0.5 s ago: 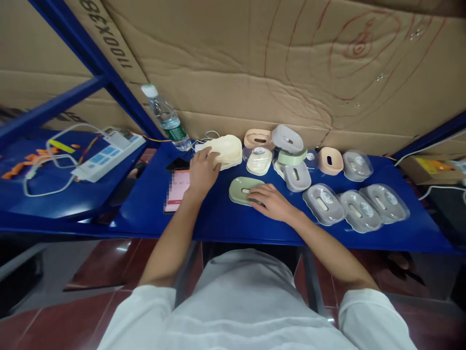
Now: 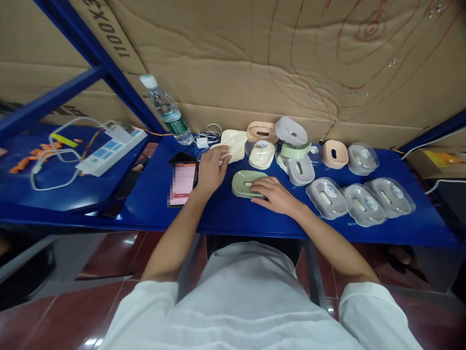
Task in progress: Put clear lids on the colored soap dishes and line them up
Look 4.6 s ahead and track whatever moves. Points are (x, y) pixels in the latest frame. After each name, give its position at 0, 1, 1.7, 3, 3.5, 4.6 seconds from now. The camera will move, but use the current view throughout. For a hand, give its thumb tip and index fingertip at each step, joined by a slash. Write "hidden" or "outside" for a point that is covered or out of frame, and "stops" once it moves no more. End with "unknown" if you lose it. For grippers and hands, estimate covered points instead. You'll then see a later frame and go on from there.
green soap dish: (249, 184) (247, 185) (246, 186) (248, 178) (246, 177) (270, 165)
clear lid with sticker: (262, 152) (262, 152) (255, 159) (248, 176) (247, 174) (271, 163)
left hand: (229, 157)/(229, 153) (223, 162)/(228, 158) (247, 181)/(247, 175) (249, 193)/(248, 162) (249, 192)/(245, 160) (252, 184)/(249, 154)
right hand: (251, 201)/(248, 193) (256, 190)/(249, 183) (254, 163)/(254, 145) (256, 186)/(248, 173) (252, 190)/(245, 170) (279, 183)/(282, 154)

